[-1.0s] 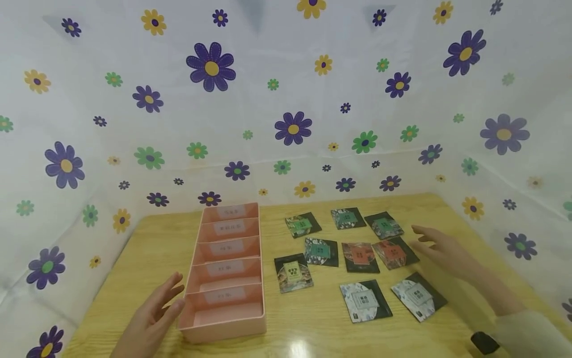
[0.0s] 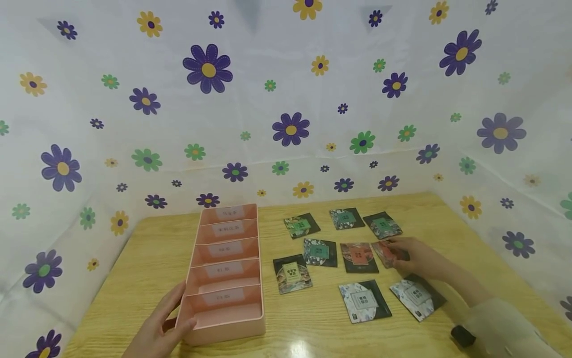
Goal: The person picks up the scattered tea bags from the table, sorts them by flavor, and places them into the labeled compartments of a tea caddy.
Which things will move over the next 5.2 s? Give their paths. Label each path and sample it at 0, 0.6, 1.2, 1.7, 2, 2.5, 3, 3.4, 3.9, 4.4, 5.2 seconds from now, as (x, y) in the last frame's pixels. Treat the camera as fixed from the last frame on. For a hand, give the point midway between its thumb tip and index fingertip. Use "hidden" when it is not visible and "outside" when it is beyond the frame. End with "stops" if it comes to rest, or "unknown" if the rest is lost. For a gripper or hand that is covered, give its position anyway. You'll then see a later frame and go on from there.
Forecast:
red tea bag packet: (391, 253) (399, 253) (404, 254) (412, 246) (406, 239) (366, 232) (305, 242) (256, 251) (232, 259) (228, 287) (237, 284)
right hand: (386, 252) (390, 254) (397, 242) (408, 226) (404, 220) (369, 215) (312, 224) (267, 235) (243, 248) (244, 281) (252, 281)

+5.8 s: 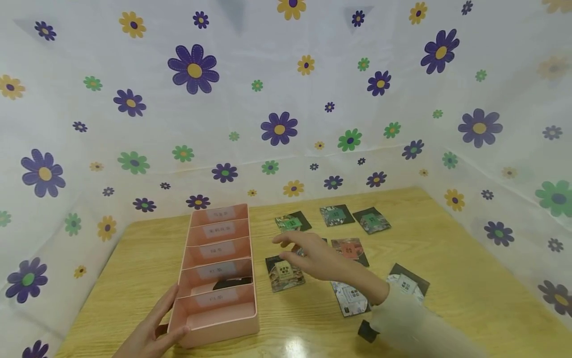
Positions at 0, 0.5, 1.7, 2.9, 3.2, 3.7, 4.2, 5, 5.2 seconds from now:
white tea bag packet: (354, 297) (354, 297) (351, 297) (350, 317) (347, 314) (337, 294) (299, 284) (227, 288) (222, 298)
right hand: (278, 247) (332, 247) (334, 291) (337, 292) (338, 285) (335, 266) (305, 259) (242, 278) (238, 293)

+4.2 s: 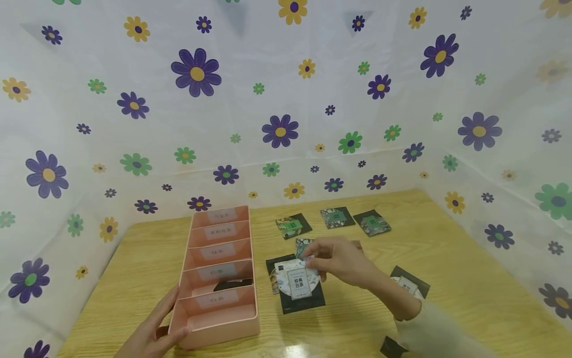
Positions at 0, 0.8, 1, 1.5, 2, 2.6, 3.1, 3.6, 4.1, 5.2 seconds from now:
white tea bag packet: (299, 284) (228, 288) (223, 298) (222, 322) (229, 319) stops
right hand: (306, 260) (242, 279) (239, 293) (239, 319) (243, 317) (243, 315) (294, 263) (345, 242) (381, 230) (371, 217)

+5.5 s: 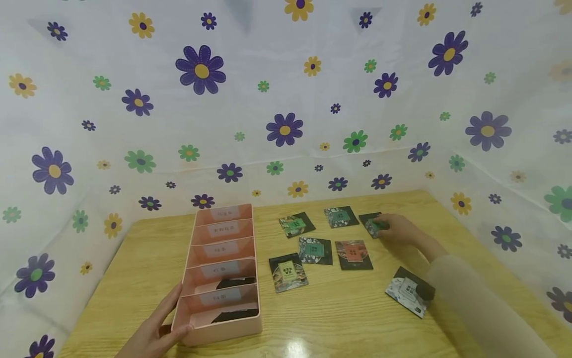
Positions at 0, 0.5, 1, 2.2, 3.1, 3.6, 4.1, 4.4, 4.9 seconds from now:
dark green tea bag packet: (376, 225) (382, 230) (379, 232) (386, 239) (383, 224) (333, 222) (274, 224) (253, 228) (227, 239)
right hand: (373, 225) (380, 232) (378, 232) (381, 231) (381, 212) (335, 209) (279, 211) (258, 217) (235, 233)

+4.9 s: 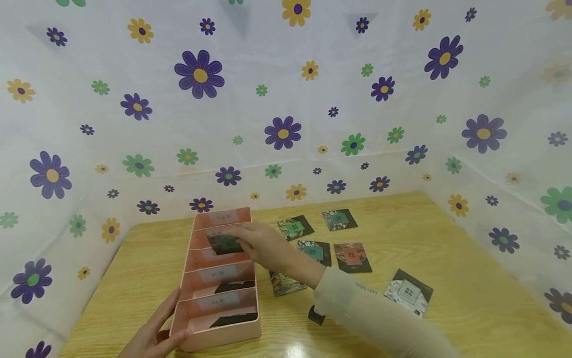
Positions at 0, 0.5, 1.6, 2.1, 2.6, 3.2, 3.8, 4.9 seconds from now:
dark green tea bag packet: (226, 242) (236, 260) stops
red tea bag packet: (352, 258) (352, 258) (352, 258) (352, 258) (352, 258) (353, 257) (352, 256) (350, 242)
right hand: (234, 236) (243, 258) (262, 239) (313, 215) (347, 230) (350, 250) (353, 248) (352, 227)

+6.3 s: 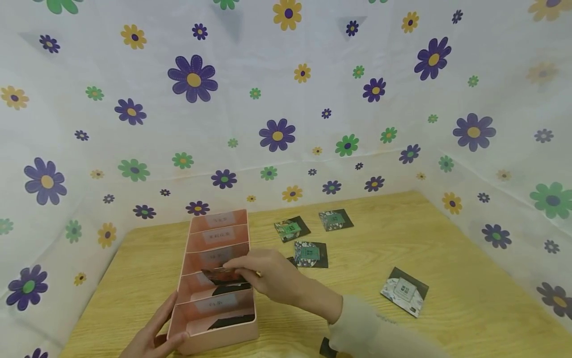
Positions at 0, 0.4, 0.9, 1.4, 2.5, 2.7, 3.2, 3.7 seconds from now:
red tea bag packet: (223, 275) (215, 293) (228, 288) stops
right hand: (235, 267) (231, 284) (240, 289) (240, 285) (345, 275) (370, 279) (395, 292) (382, 286)

